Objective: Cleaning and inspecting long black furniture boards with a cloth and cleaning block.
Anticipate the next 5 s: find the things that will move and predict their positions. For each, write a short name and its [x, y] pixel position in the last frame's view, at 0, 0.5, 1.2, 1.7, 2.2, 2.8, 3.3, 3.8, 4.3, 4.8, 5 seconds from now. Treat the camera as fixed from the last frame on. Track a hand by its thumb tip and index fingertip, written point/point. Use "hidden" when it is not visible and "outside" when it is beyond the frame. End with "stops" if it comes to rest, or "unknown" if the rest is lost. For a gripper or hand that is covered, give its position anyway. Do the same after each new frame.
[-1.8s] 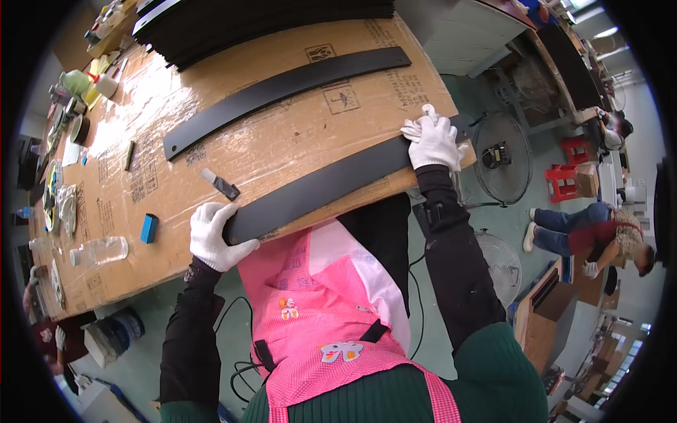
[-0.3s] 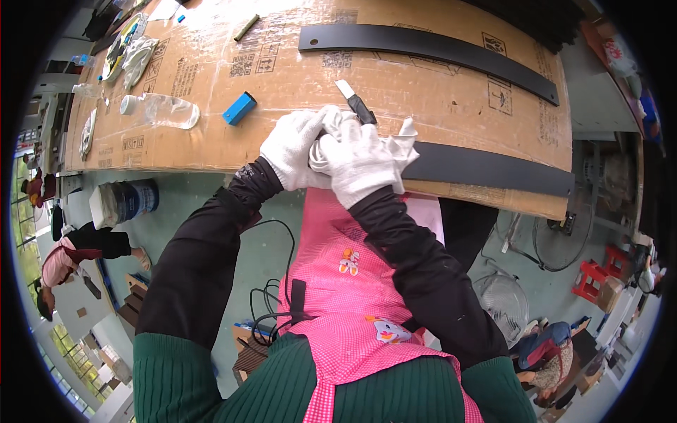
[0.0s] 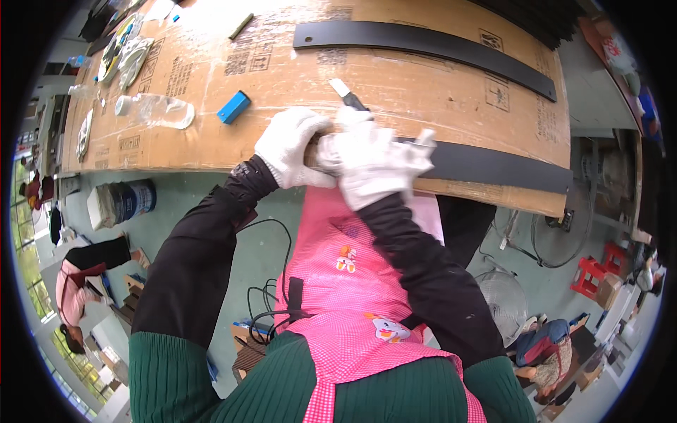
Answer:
long black board: [450, 162] [491, 165] [529, 191] [565, 143] hidden hidden hidden hidden hidden hidden hidden
long black board: [444, 47] [444, 47] [444, 47] [444, 47] [444, 47] [446, 53] [484, 132] [467, 162] [467, 154] [473, 147] [456, 151]
white cloth: [370, 146] [565, 172] [466, 267] [515, 194] [505, 170] [508, 164] [515, 173] [529, 174] [385, 162] [446, 144] [471, 145]
left hand: [327, 175]/[332, 119] [305, 179]/[317, 133] [437, 194]/[452, 137] [452, 118]/[445, 72] outside [408, 61]/[402, 26] [482, 157]/[465, 117] [363, 194]/[349, 138] [347, 182]/[347, 148] [342, 179]/[341, 144] [315, 184]/[315, 151]
right hand: [349, 146]/[359, 138] [558, 166]/[568, 169] [483, 258]/[484, 254] [531, 187]/[530, 183] [494, 165]/[505, 159] [496, 165]/[509, 155] [511, 163]/[522, 161] [540, 160]/[551, 153] [358, 163]/[362, 142] [425, 131]/[443, 119] [449, 132]/[462, 121]

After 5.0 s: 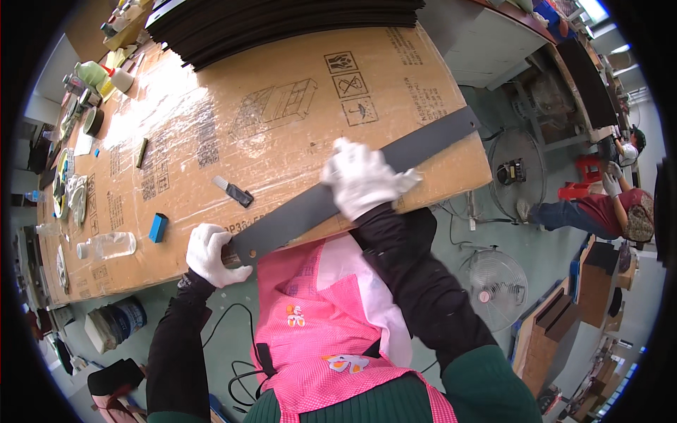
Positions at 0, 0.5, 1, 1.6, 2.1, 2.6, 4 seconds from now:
long black board: [354, 182] [362, 179] [371, 180] [362, 178] [358, 184] stops
white cloth: [363, 171] [428, 124] [500, 119] [440, 121] [457, 120] [367, 188] [412, 152]
left hand: [243, 264]/[228, 239] [250, 262]/[236, 227] [247, 267]/[236, 231] [241, 271]/[227, 239] [242, 270]/[227, 238] [244, 263]/[232, 229] [242, 265]/[229, 232]
right hand: [337, 171]/[344, 154] [406, 120]/[422, 114] [492, 108]/[499, 108] [442, 133]/[444, 118] [449, 120]/[451, 109] [399, 159]/[382, 145] [404, 142]/[408, 127]

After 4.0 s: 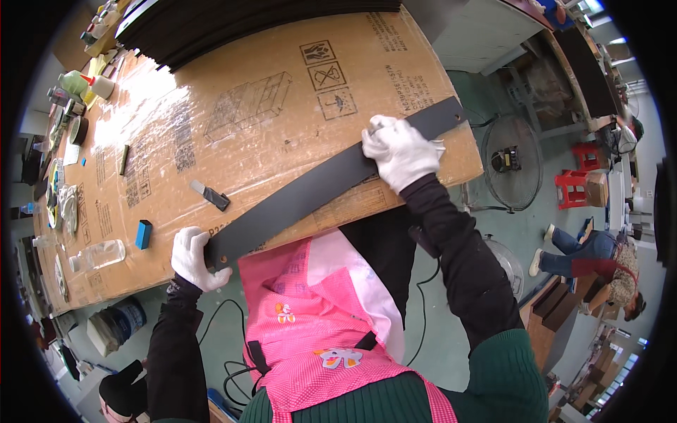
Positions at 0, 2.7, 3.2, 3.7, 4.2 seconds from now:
long black board: [333, 178] [305, 185] [301, 182] [286, 193] [286, 193]
white cloth: [394, 142] [414, 138] [428, 125] [409, 104] [440, 146]
left hand: [224, 267]/[207, 236] [198, 268]/[181, 234] [193, 277]/[171, 239] [205, 202]/[203, 187] [298, 210]/[298, 192]
right hand: [385, 131]/[389, 115] [384, 124]/[399, 119] [406, 119]/[418, 109] [401, 133]/[404, 105] [302, 203]/[296, 175]

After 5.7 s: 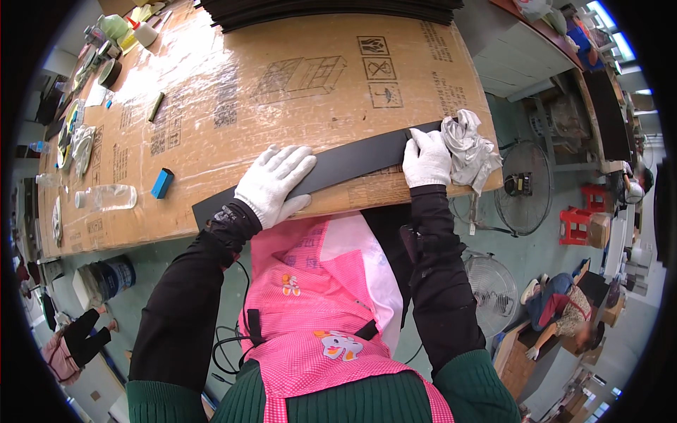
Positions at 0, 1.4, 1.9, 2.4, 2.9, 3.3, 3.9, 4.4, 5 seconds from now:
long black board: [341, 164] [340, 166] [339, 166] [338, 167] [337, 164] [324, 171] [341, 170] [341, 164] [329, 175]
white cloth: [469, 150] [469, 150] [469, 150] [469, 150] [466, 139] [353, 157] [497, 117] [292, 167] [204, 235]
blade with black taped handle: [409, 134] hidden hidden hidden [332, 92] stops
left hand: [302, 198]/[311, 158] [305, 198]/[313, 157] [304, 200]/[311, 157] [302, 200]/[308, 156] [297, 201]/[280, 138] [286, 188]/[257, 128] [284, 199]/[270, 132] [279, 192]/[245, 131] [209, 223]/[193, 190]
right hand: [408, 142]/[409, 132] [412, 137]/[414, 129] [404, 135]/[407, 127] [373, 139]/[376, 132] [454, 114]/[474, 107] [343, 148]/[351, 145] [489, 105]/[492, 117] [260, 166]/[264, 144] [195, 247]/[190, 231]

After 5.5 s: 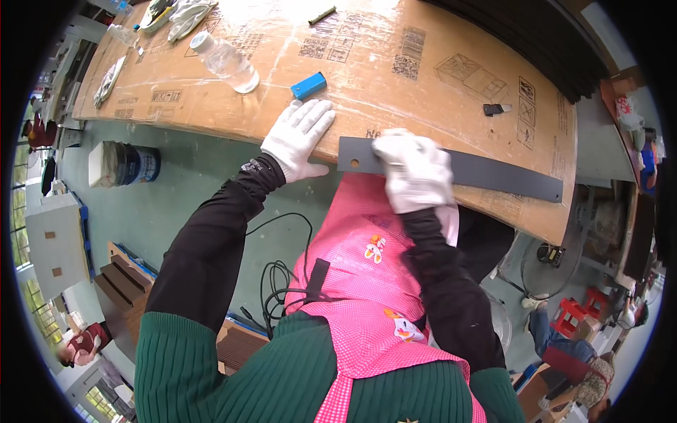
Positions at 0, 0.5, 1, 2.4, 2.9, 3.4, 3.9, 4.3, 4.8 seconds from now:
long black board: [465, 169] [456, 170] [454, 168] [489, 168] [506, 178] [447, 165] [469, 171] [483, 187] [459, 168]
white cloth: [407, 159] [548, 185] [533, 124] [536, 137] stops
blue cleaning block: [309, 86] [309, 86] [309, 86] [313, 167] [327, 188] [461, 126] [500, 203] [486, 223] [469, 208]
left hand: [323, 166]/[330, 111] [298, 182]/[318, 113] [365, 178]/[370, 195] [387, 169]/[392, 179] [388, 166]/[393, 182] [379, 159]/[382, 171] [418, 201]/[432, 153] [380, 178]/[394, 147] [418, 185]/[428, 145]
right hand: [391, 156]/[398, 145] [544, 177]/[548, 175] [524, 116]/[537, 109] [331, 179]/[312, 162] [338, 184]/[319, 171] [455, 135]/[459, 114] [506, 214]/[494, 194] [490, 229]/[481, 215] [473, 216]/[466, 196]

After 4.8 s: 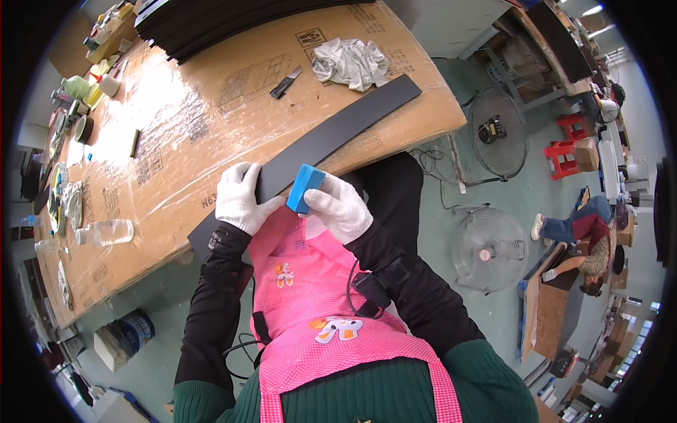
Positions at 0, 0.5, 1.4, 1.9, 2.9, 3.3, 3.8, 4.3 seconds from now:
long black board: [305, 153] [292, 172] [305, 164] [306, 159] [310, 158] [310, 157] [303, 162] [302, 163]
blade with black taped handle: [286, 82] [286, 82] [343, 91] [395, 136] [402, 123] [433, 120] [321, 162] [334, 149]
blue cleaning block: [306, 188] [237, 107] [229, 112] stops
right hand: [309, 193]/[299, 180] [247, 111]/[251, 104] [349, 98]/[345, 85] [398, 140]/[402, 128] [396, 128]/[398, 120] [429, 119]/[433, 117] [334, 162]/[334, 152] [329, 159]/[330, 145]

